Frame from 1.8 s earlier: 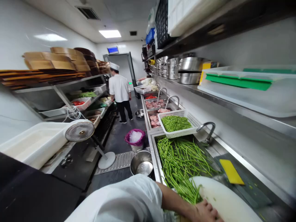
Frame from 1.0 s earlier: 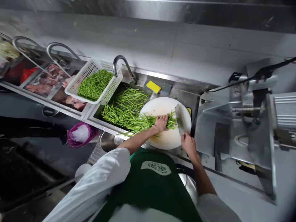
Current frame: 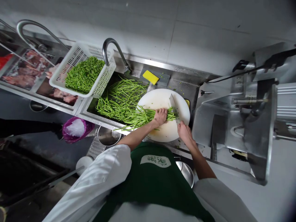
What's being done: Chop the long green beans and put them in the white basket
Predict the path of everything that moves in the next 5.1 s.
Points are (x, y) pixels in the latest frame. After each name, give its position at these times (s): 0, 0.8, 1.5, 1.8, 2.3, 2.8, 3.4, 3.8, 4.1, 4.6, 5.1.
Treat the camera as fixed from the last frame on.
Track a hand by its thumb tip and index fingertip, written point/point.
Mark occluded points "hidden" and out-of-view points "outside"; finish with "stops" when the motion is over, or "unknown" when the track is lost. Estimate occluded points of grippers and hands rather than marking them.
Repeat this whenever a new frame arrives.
steel cleaver: (175, 109) (176, 114) (174, 112) (171, 112) (173, 110) (171, 113) (170, 113) (168, 109) (167, 110) (165, 109) (168, 108)
left hand: (166, 122)/(166, 112) (167, 121)/(166, 112) (167, 122)/(166, 113) (167, 122)/(166, 112) (161, 125)/(161, 109) (162, 123)/(160, 113) (162, 123)/(160, 113) (159, 126)/(158, 109) (159, 124)/(159, 111) stops
right hand: (179, 125)/(179, 126) (180, 132)/(181, 132) (179, 132)/(180, 132) (176, 128)/(176, 129) (176, 126)/(177, 126) (175, 129)/(176, 129) (174, 129)/(175, 130) (172, 126)/(173, 126) (172, 129)/(173, 129) (169, 125)/(170, 125) (172, 126)/(173, 127)

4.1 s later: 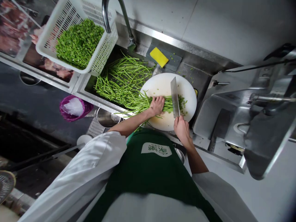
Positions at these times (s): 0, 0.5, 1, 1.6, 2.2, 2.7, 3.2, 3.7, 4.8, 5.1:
steel cleaver: (175, 98) (172, 97) (176, 96) (172, 97) (168, 97) (169, 98) (172, 100) (167, 96) (166, 100) (164, 96)
left hand: (163, 113)/(164, 98) (163, 112)/(164, 99) (164, 112)/(164, 98) (164, 112)/(164, 99) (164, 113)/(163, 96) (157, 115)/(158, 97) (158, 115)/(157, 97) stops
right hand: (178, 119)/(178, 120) (174, 115)/(175, 115) (178, 116)/(178, 117) (175, 115)/(176, 115) (171, 115)/(172, 115) (173, 116)/(173, 116) (175, 121)/(176, 123) (171, 114)/(171, 114) (170, 119)/(171, 120) (167, 114)/(168, 114)

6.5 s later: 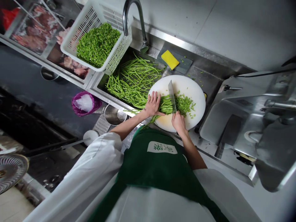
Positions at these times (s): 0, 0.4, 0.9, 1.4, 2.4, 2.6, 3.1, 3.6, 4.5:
steel cleaver: (172, 97) (175, 97) (171, 98) (172, 98) (167, 97) (170, 98) (172, 96) (169, 100) (166, 95)
left hand: (165, 112)/(161, 95) (162, 116)/(161, 97) (162, 114)/(162, 98) (163, 114)/(162, 98) (162, 113)/(162, 98) (165, 113)/(164, 99) (163, 117)/(162, 98) (163, 115)/(162, 101) (163, 114)/(162, 102)
right hand: (175, 114)/(175, 115) (177, 120)/(179, 120) (174, 117)/(175, 118) (176, 119)/(177, 119) (170, 114)/(171, 115) (173, 115)/(174, 115) (176, 113)/(176, 113) (173, 117)/(174, 117) (170, 113)/(171, 113)

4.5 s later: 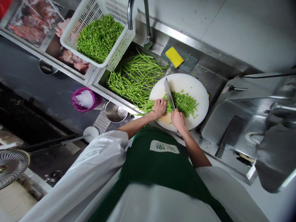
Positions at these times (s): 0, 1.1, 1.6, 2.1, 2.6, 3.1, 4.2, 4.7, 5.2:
steel cleaver: (169, 94) (167, 95) (171, 101) (167, 97) (169, 101) (167, 98) (167, 103) (164, 99) (166, 103)
left hand: (165, 114)/(165, 101) (162, 113)/(162, 101) (164, 115)/(161, 98) (163, 113)/(162, 101) (162, 115)/(160, 99) (162, 114)/(161, 101) (165, 114)/(157, 99) stops
right hand: (173, 112)/(174, 113) (172, 112)/(173, 113) (177, 119)/(178, 120) (173, 113)/(174, 114) (176, 120)/(177, 121) (172, 116)/(173, 116) (174, 122)/(175, 122) (170, 116)/(171, 116) (173, 121)/(174, 121)

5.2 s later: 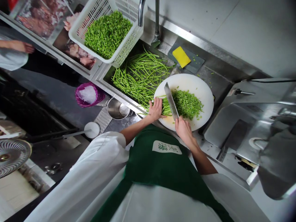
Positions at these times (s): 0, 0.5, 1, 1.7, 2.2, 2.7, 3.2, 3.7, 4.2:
steel cleaver: (171, 102) (168, 98) (169, 98) (175, 103) (171, 103) (168, 100) (178, 101) (176, 101) (176, 98)
left hand: (166, 115)/(161, 99) (165, 114)/(162, 99) (168, 112)/(164, 94) (172, 114)/(169, 98) (167, 118)/(161, 99) (167, 115)/(163, 101) (174, 112)/(170, 98) (170, 113)/(168, 101) (169, 112)/(168, 101)
right hand: (177, 120)/(178, 121) (173, 115)/(174, 116) (173, 115)/(174, 115) (179, 120)/(179, 121) (177, 122)/(177, 123) (174, 118)/(175, 118) (182, 118)/(183, 119) stops

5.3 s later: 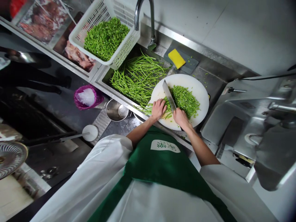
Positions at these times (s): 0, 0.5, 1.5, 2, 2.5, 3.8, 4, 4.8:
steel cleaver: (169, 96) (170, 98) (166, 96) (179, 93) (182, 97) (164, 99) stops
left hand: (166, 106)/(165, 101) (165, 105)/(166, 104) (166, 106)/(166, 104) (170, 119)/(167, 118) (161, 98)/(162, 99) (163, 105)/(164, 104) stops
right hand: (174, 111)/(175, 112) (177, 115)/(178, 116) (172, 111)/(173, 111) (181, 111)/(182, 113) (184, 116)/(184, 117) (169, 116)/(169, 117) (171, 114)/(172, 116) (169, 116)/(170, 116)

